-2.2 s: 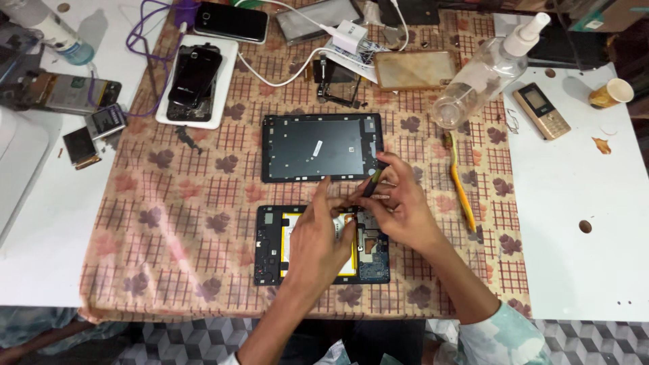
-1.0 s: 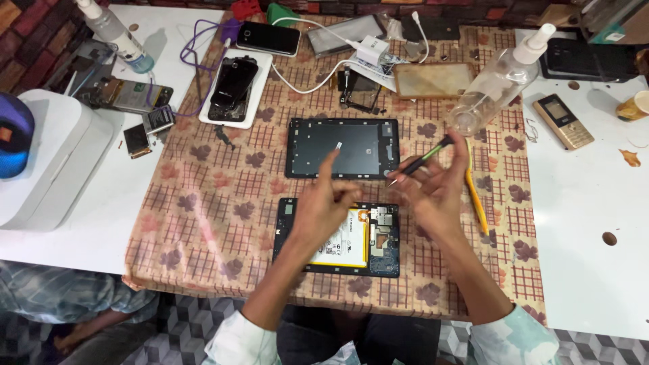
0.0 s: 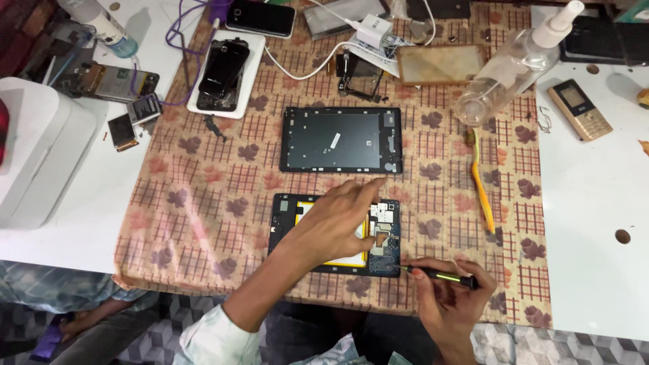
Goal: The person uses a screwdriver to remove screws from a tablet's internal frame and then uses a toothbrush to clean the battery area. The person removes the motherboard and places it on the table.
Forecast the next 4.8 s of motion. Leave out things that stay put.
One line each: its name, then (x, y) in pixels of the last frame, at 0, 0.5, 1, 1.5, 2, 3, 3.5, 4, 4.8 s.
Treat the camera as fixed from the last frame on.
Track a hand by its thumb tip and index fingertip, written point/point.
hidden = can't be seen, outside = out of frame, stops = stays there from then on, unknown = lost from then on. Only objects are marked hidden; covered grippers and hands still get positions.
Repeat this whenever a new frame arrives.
black and green screwdriver: (440, 275) (444, 275) (395, 275) (450, 236) (438, 214) (415, 200) stops
left hand: (380, 240)/(378, 178) (373, 241)/(393, 183) (360, 213)/(390, 177) (382, 237)/(382, 182) (380, 233)/(377, 182) (369, 233)/(376, 183) (378, 230)/(375, 178) (376, 220)/(374, 166) (373, 218)/(376, 170)
right hand: (421, 271)/(459, 260) (424, 271)/(466, 268) (392, 277)/(406, 278) (447, 238)/(447, 231) (436, 213)/(436, 206) (403, 211)/(437, 178) (403, 212)/(429, 179) (399, 215)/(424, 181) (399, 218)/(426, 181)

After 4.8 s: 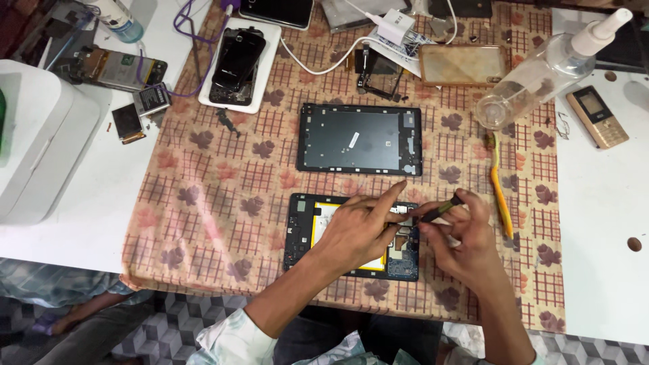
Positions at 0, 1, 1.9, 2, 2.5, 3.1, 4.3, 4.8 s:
left hand: (394, 228)/(401, 179) (391, 227)/(400, 186) (395, 229)/(402, 187) (394, 228)/(402, 188) (393, 228)/(403, 187) (398, 237)/(411, 193) (408, 241)/(392, 192) (413, 238)/(392, 194)
right hand: (421, 229)/(454, 193) (425, 221)/(456, 187) (425, 221)/(459, 180) (422, 223)/(461, 182) (424, 218)/(461, 179) (426, 229)/(451, 192) (420, 229)/(452, 185) (435, 226)/(482, 184)

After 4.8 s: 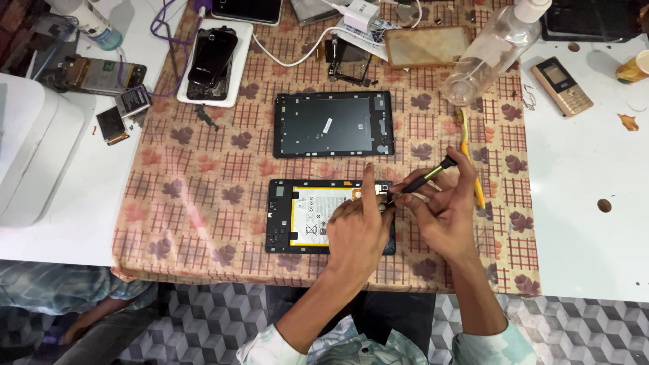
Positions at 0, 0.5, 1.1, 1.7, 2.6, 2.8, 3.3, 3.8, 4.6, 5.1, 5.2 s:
black and green screwdriver: (418, 182) (475, 216) (461, 208) (450, 210) (421, 236) (418, 230) (396, 229) (388, 218) (407, 245) stops
silver metal shield bracket: (371, 182) (371, 182) (371, 182) (371, 182) (371, 182) (371, 182) (371, 182) (371, 182) (383, 170) (427, 171) (451, 147)
left hand: (390, 210)/(366, 168) (377, 213)/(388, 176) (387, 211)/(401, 181) (310, 127)/(305, 99) (371, 216)/(379, 178) (362, 202)/(374, 181) (360, 181)/(376, 171) (378, 196)/(377, 175) (372, 172)/(380, 152) (387, 198)/(404, 168) (380, 187)/(397, 164)
right hand: (410, 196)/(448, 151) (447, 218)/(519, 201) (439, 214)/(501, 194) (435, 218)/(488, 189) (409, 232)/(422, 226) (411, 226)/(425, 224) (393, 229)/(394, 217) (388, 236)/(385, 219) (404, 248)/(408, 249) (399, 254)/(401, 254) (399, 253)/(402, 252)

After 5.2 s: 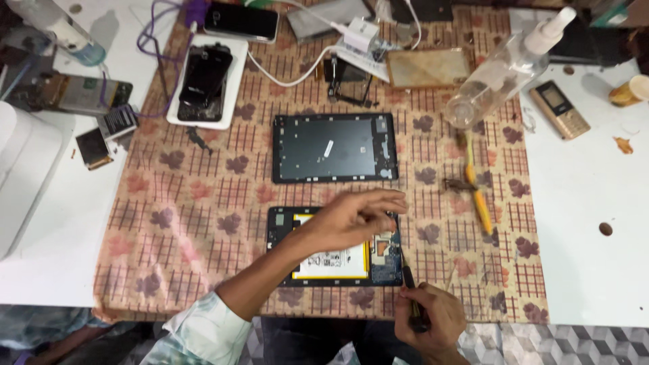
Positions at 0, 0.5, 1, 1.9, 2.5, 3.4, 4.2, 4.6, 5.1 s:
black and green screwdriver: (411, 286) (420, 283) (418, 288) (418, 288) (423, 294) (441, 320) (420, 333) (413, 341) (424, 340)
left hand: (385, 225)/(402, 200) (357, 252)/(367, 244) (356, 249)/(365, 239) (356, 261)/(372, 253) (358, 256)/(363, 253) stops
right hand: (406, 291)/(410, 292) (422, 290)/(420, 274) (419, 292)/(417, 278) (420, 292)/(417, 278) (425, 297)/(423, 281) (456, 312)/(432, 301) (420, 332)/(414, 318) (401, 341)/(402, 326) (424, 340)/(419, 325)

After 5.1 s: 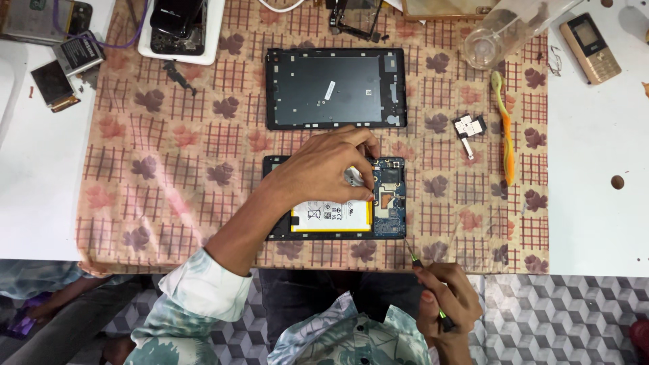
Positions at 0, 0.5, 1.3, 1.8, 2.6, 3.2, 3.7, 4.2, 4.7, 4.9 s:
black and green screwdriver: (426, 282) (433, 236) (427, 242) (432, 243) (455, 228) (462, 237) (464, 229) (435, 204) (419, 205) (452, 224)
left hand: (365, 201)/(366, 191) (366, 203)/(368, 193) (367, 203)/(368, 191) (366, 201)/(369, 191) (368, 201)/(369, 190) (366, 199)/(372, 178) (370, 197)/(402, 143) (375, 202)/(408, 149) (386, 201)/(409, 153) (385, 197)/(407, 155)
right hand: (427, 282)/(421, 267) (443, 236)/(447, 235) (422, 251)/(430, 237) (437, 247)/(442, 238) (452, 224)/(456, 220) (459, 238)/(461, 227) (460, 232)/(463, 221) (434, 221)/(433, 201) (418, 222)/(416, 202) (448, 227)/(451, 212)

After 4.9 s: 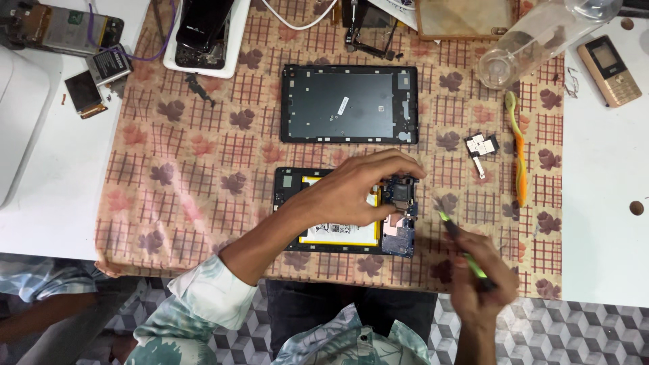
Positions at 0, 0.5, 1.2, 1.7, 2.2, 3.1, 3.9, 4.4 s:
black and green screwdriver: (462, 246) (498, 245) (493, 243) (487, 235) (453, 235) (455, 191) (417, 216) (446, 217)
blue tablet motherboard: (400, 216) (385, 142) (471, 107) (473, 131) stops
left hand: (397, 216)/(420, 176) (353, 124)/(347, 99) (460, 108)/(437, 109) (403, 170)/(408, 154) (387, 213)/(375, 197) (378, 203)/(369, 197) (377, 205)/(374, 183) (376, 202)/(375, 178)
right hand: (459, 249)/(462, 234) (513, 251)/(499, 237) (503, 244)/(494, 232) (490, 238)/(489, 225) (449, 238)/(453, 221) (449, 199)/(454, 183) (412, 223)/(413, 202) (448, 214)/(439, 205)

